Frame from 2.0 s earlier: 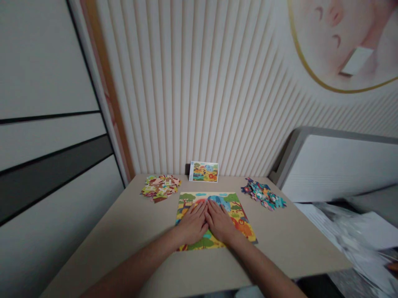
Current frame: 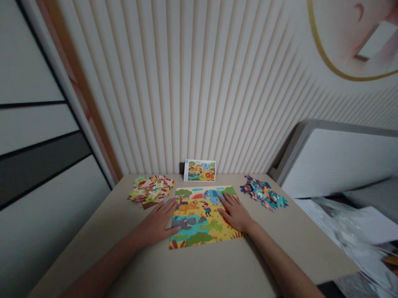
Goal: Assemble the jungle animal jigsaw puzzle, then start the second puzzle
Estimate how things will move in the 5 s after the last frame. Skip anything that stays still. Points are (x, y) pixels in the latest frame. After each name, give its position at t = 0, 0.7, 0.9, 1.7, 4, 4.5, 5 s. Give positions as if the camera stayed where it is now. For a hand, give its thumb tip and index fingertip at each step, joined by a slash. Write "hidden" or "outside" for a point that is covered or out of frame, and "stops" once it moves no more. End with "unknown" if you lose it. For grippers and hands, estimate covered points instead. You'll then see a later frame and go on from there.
pile of blue puzzle pieces: (264, 193) (264, 193) (264, 193) (264, 193) (265, 215) (267, 219) (270, 223)
left hand: (178, 228)/(180, 203) (164, 260)/(171, 233) (167, 265)/(177, 241) (167, 266)/(174, 238) unknown

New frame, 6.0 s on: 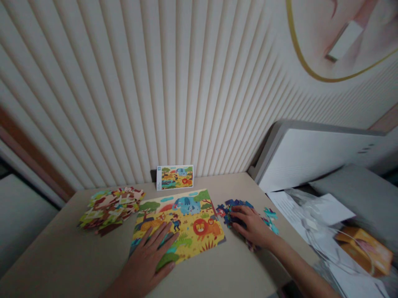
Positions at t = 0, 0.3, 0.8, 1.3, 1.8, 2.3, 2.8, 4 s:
assembled jungle animal puzzle: (179, 224) (179, 224) (178, 223) (178, 219) (178, 216) (179, 213) (179, 213) (183, 203)
stack of puzzle picture cards: (175, 177) (175, 177) (175, 177) (175, 177) (175, 177) (175, 177) (175, 177) (225, 201)
pile of blue puzzle pieces: (247, 222) (247, 221) (251, 225) (254, 226) (256, 227) (253, 233) (265, 233) (265, 233)
left hand: (171, 261)/(179, 235) (171, 260)/(178, 235) (171, 257)/(178, 232) (171, 252)/(178, 229) (171, 246)/(178, 224) (174, 242)/(179, 221) (175, 243)/(180, 221) (187, 230)/(189, 212)
right hand: (234, 224)/(228, 213) (225, 224)/(220, 209) (232, 237)/(224, 219) (238, 241)/(226, 227) (239, 241)/(228, 232) (234, 217)/(230, 207) (226, 207)/(222, 198) (242, 192)/(241, 198)

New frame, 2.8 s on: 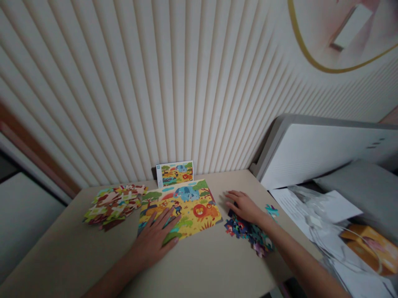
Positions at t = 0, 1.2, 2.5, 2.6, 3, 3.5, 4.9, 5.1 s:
assembled jungle animal puzzle: (179, 209) (184, 200) (196, 195) (196, 195) (196, 195) (196, 195) (197, 192) (200, 193)
stack of puzzle picture cards: (175, 173) (224, 198) (227, 229) (227, 229) (227, 231) (228, 232) (174, 237) (177, 239)
pile of blue puzzle pieces: (250, 229) (250, 229) (250, 229) (250, 229) (250, 229) (250, 229) (260, 233) (259, 234)
left hand: (175, 238)/(180, 217) (187, 226)/(190, 208) (196, 218)/(197, 203) (195, 218)/(197, 204) (194, 217)/(197, 202) (195, 215)/(198, 201) (168, 217)/(167, 215) (171, 218)/(170, 216)
right hand: (226, 203)/(223, 195) (242, 189)/(241, 195) (245, 212)/(241, 214) (245, 212)/(241, 214) (245, 213)/(241, 215) (247, 216)/(242, 218) (231, 227)/(230, 218) (231, 229)/(228, 220)

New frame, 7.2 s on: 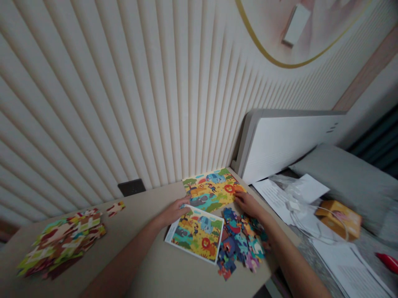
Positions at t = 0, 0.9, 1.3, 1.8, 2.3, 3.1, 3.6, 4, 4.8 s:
stack of puzzle picture cards: (196, 233) (200, 232) (178, 221) (152, 194) (151, 207) (132, 219) (126, 217) (125, 216) (119, 225)
pile of blue puzzle pieces: (241, 239) (241, 239) (241, 239) (238, 238) (236, 240) (220, 257) (195, 273) (160, 288) (160, 284)
teal puzzle piece: hidden hidden hidden hidden hidden (258, 249) (258, 249) (258, 249) (211, 241)
navy and red puzzle piece: hidden hidden hidden hidden hidden hidden (176, 281) outside outside
left hand: (191, 210)/(190, 211) (196, 208)/(194, 210) (165, 210)/(165, 212) (139, 188)/(139, 189) (137, 202)/(137, 201) (114, 220)/(115, 212) (104, 217)/(107, 211) (103, 217)/(105, 212) (99, 217)/(101, 210)
right hand: (236, 199)/(232, 199) (245, 193)/(240, 192) (250, 215)/(248, 206) (243, 221)/(242, 210) (240, 221)/(241, 208) (216, 240)/(223, 219) (192, 255)/(205, 228) (153, 271)/(174, 237) (238, 253)/(245, 235)

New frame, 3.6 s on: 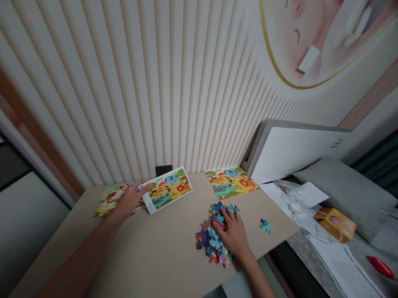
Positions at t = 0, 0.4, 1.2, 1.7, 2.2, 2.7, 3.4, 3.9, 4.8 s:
stack of puzzle picture cards: (166, 190) (166, 188) (162, 194) (162, 195) (158, 191) (151, 188) (175, 168) (178, 167) (170, 165)
pile of blue puzzle pieces: (218, 234) (194, 239) (193, 237) (192, 238) (187, 236) (180, 232) (182, 225) stops
teal puzzle piece: (265, 225) (265, 225) (229, 215) (209, 209) hidden hidden hidden hidden hidden
navy and red puzzle piece: (202, 240) (175, 250) (168, 253) (168, 253) (161, 258) (154, 250) stops
left hand: (154, 186)/(152, 184) (154, 185)/(151, 184) (152, 184)/(149, 182) (153, 185)/(150, 181) (147, 181)/(144, 178) (142, 180)/(137, 177) (152, 165)/(150, 158) (157, 179)/(156, 159) (150, 161)/(139, 156)
right hand: (215, 223)/(223, 208) (189, 228)/(200, 210) (248, 229)/(253, 220) (203, 236)/(209, 217) (183, 263)/(187, 222) (173, 240)/(176, 213) (192, 164)/(192, 170) (194, 163)/(201, 172) (188, 174)/(187, 169)

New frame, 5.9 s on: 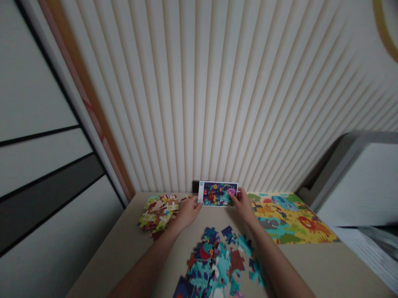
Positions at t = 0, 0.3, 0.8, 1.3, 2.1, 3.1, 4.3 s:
navy and red puzzle piece: (183, 288) (183, 288) (183, 288) (184, 290) outside outside outside
blue puzzle piece: hidden hidden hidden hidden (226, 228) (191, 243) (203, 255)
left hand: (202, 204)/(201, 204) (202, 206)/(203, 198) (198, 200)/(197, 191) (185, 283)/(189, 259) outside/(177, 289) (194, 257)/(192, 231) (196, 263)/(200, 247)
right hand: (230, 193)/(232, 191) (227, 189)/(230, 186) (236, 201)/(238, 192) (211, 233)/(214, 232) (231, 232)/(230, 223) (223, 244)/(221, 226) (208, 260)/(207, 248)

